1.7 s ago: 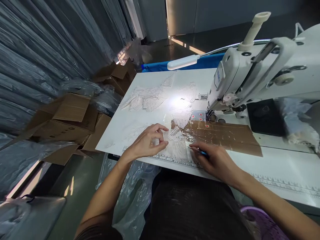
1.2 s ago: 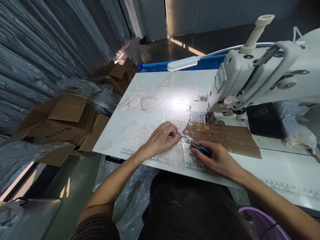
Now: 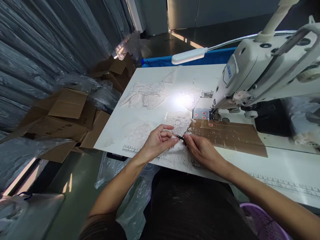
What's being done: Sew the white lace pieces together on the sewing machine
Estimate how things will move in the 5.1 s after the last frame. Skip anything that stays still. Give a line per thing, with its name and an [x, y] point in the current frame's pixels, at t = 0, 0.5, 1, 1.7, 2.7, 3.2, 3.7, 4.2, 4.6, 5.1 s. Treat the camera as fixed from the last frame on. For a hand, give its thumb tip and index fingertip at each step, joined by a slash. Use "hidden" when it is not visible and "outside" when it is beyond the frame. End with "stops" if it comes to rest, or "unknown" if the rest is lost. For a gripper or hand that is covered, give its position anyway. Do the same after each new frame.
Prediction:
blue thread snips: [184, 139] [185, 140] [196, 143] [205, 147] [194, 129] [190, 128] [192, 128] [218, 143] [209, 122] [206, 123]
white lace piece: [176, 152] [173, 151] [142, 144] [137, 133] [137, 133] [137, 133] hidden hidden hidden hidden
white lace piece: [180, 123] [180, 123] [180, 123] [186, 145] [181, 141] [179, 140] [152, 140] [141, 132] stops
white lace piece: hidden hidden hidden [187, 111] [187, 111] [187, 111] [187, 111] [192, 146] stops
left hand: [181, 141]/[175, 130] [180, 141]/[174, 128] [154, 129]/[153, 118] [190, 133]/[184, 133] [187, 129]/[182, 120] [186, 129]/[183, 120] [162, 122]/[161, 112] [201, 132]/[193, 131] [199, 129]/[192, 130] [200, 133]/[195, 118]
right hand: [183, 136]/[189, 150] [183, 140]/[188, 152] [188, 146]/[189, 139] [196, 153]/[194, 150] [193, 127]/[198, 140] [190, 126]/[195, 138] [189, 129]/[184, 127] [208, 146]/[202, 141] [194, 126]/[209, 133] [196, 122]/[209, 134]

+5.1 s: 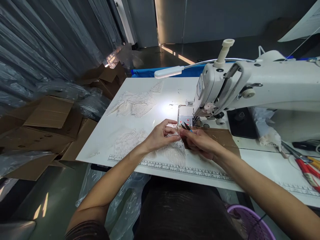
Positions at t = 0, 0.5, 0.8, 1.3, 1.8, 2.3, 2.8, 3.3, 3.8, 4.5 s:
blue thread snips: [189, 130] [197, 129] [187, 139] [183, 137] [215, 146] [226, 149] stops
white lace piece: [174, 151] [174, 150] [174, 150] [172, 148] [172, 148] [182, 146] stops
left hand: [182, 139]/[179, 125] [180, 137]/[176, 122] [180, 136]/[176, 122] [179, 137]/[174, 122] [171, 126]/[170, 122] [179, 134]/[176, 131] [181, 134]/[179, 132] [178, 136]/[178, 130] [177, 135]/[173, 135] [231, 159]/[240, 151]
right hand: [178, 129]/[190, 140] [187, 130]/[188, 131] [186, 137]/[187, 149] [182, 134]/[186, 147] [208, 147]/[205, 142] [191, 152]/[191, 152] [212, 147]/[206, 142] [261, 122]/[261, 115] [266, 124]/[261, 121] [297, 123]/[296, 121]

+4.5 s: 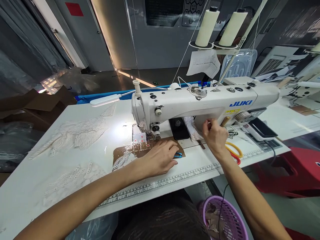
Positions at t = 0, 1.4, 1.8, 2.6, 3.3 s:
sheer white mesh piece: hidden [190, 131] [209, 125] [128, 165] [121, 147]
left hand: [176, 163]/[180, 154] [181, 158]/[187, 147] [187, 137]/[194, 135] [119, 159]/[120, 151] [117, 139]/[118, 134]
right hand: [205, 123]/[207, 121] [190, 120]/[189, 121] [227, 129]/[227, 128] [135, 164]/[140, 156] [129, 135]/[130, 137]

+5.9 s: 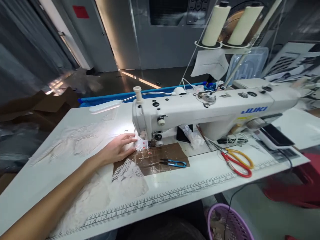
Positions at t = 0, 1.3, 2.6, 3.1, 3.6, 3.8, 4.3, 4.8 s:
sheer white mesh piece: hidden [167, 157] [110, 160] [165, 180] [168, 168] [170, 164] [158, 173] [161, 167]
bundle of white mesh fabric: [193, 137] [185, 168] [200, 137] [203, 142] stops
left hand: [136, 149]/[138, 144] [163, 163]/[167, 164] [119, 160]/[119, 161] [131, 172]/[135, 167] [135, 141]/[136, 137] [130, 132]/[133, 129] [126, 143]/[128, 143] [125, 141]/[127, 142]
right hand: [205, 225]/[193, 215] [185, 176]/[179, 167] [188, 145]/[196, 131] [157, 180]/[153, 184] [171, 164]/[174, 165] [174, 158]/[174, 162] [157, 171]/[158, 177] [159, 162]/[159, 169]

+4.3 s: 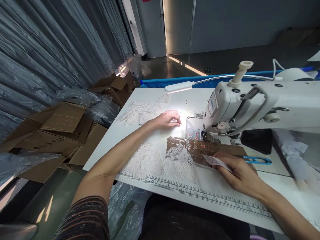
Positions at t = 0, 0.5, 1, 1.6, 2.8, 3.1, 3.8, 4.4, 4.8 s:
white lace piece: [181, 164] [181, 164] [181, 164] [181, 164] [181, 164] [181, 164] [157, 153] [141, 155] [141, 155]
sheer white mesh piece: [214, 168] [218, 163] [231, 170] [236, 171] [242, 166] [225, 162] [224, 160] [216, 172] [200, 176]
left hand: [180, 125]/[181, 127] [181, 124]/[182, 125] [177, 136]/[172, 135] [179, 129]/[186, 128] [180, 119]/[180, 112] [187, 120]/[187, 115] [171, 140]/[169, 142] [204, 188]/[207, 185] [186, 156]/[181, 167]
right hand: [216, 166]/[215, 173] [221, 158]/[214, 164] [235, 154]/[226, 158] [235, 158]/[224, 154] [182, 132]/[178, 136] [227, 155]/[221, 155] [239, 170]/[239, 174] [226, 193]/[216, 168] [217, 174]/[207, 173]

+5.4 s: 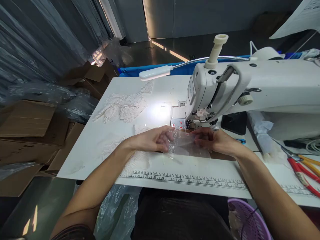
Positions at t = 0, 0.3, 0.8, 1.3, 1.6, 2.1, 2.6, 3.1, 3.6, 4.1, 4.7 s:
sheer white mesh piece: [160, 117] [160, 117] [161, 120] [167, 139] [169, 138] [171, 138] [169, 138] [160, 118] [171, 118] stops
sheer white mesh piece: [187, 145] [183, 144] [194, 147] [196, 148] [197, 149] [197, 150] [200, 151] [206, 147] [215, 153] [179, 158] [179, 143]
left hand: [171, 151]/[178, 131] [173, 135]/[172, 126] [156, 117]/[155, 119] [158, 127]/[156, 130] [169, 127]/[170, 128] [170, 133]/[171, 123] [168, 135]/[167, 121] [158, 119]/[156, 103] [202, 162]/[205, 165] [182, 155]/[181, 151] [188, 132]/[183, 126]
right hand: [196, 143]/[190, 137] [195, 142]/[190, 137] [209, 147]/[202, 145] unknown

